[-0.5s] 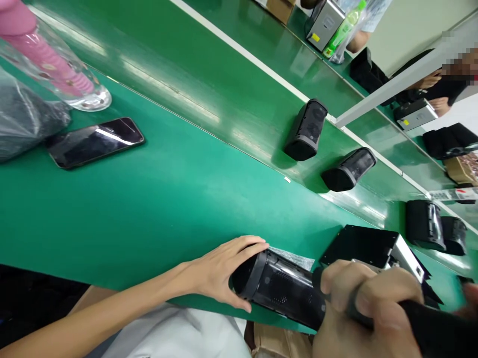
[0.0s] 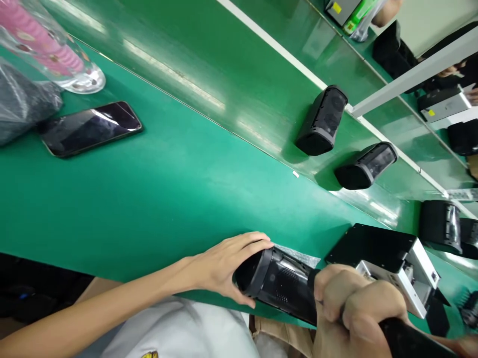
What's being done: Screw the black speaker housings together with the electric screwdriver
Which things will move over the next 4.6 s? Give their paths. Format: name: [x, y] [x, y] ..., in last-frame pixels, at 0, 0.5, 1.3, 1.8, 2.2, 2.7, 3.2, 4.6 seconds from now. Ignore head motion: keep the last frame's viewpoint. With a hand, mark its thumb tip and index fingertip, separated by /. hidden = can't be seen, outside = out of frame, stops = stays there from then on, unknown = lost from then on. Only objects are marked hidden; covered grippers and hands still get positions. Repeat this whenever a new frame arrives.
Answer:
black speaker housing: [278, 281] [277, 278] [277, 279] [290, 286] [285, 287] [270, 280] [282, 278] [287, 271]
black electric screwdriver: hidden hidden outside outside outside [365, 353] hidden outside
left hand: [255, 309]/[274, 243] [252, 283]/[265, 239] [249, 283]/[264, 237] [251, 303]/[267, 229] [255, 309]/[273, 236] [255, 311]/[273, 240] [251, 277]/[269, 245] [255, 274]/[273, 248]

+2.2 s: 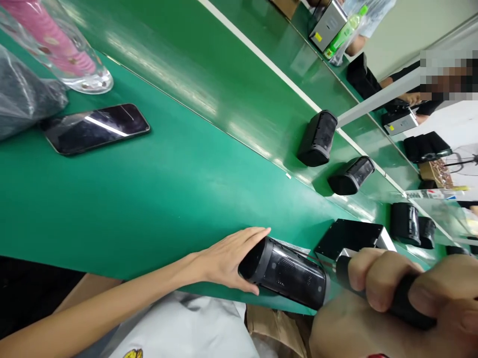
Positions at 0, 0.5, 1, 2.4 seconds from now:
black speaker housing: [284, 271] [271, 267] [280, 265] [284, 260]
black electric screwdriver: [434, 315] [349, 277] hidden outside
left hand: [258, 295]/[271, 229] [257, 298]/[272, 232] [252, 268]/[269, 236] [255, 265]/[272, 238]

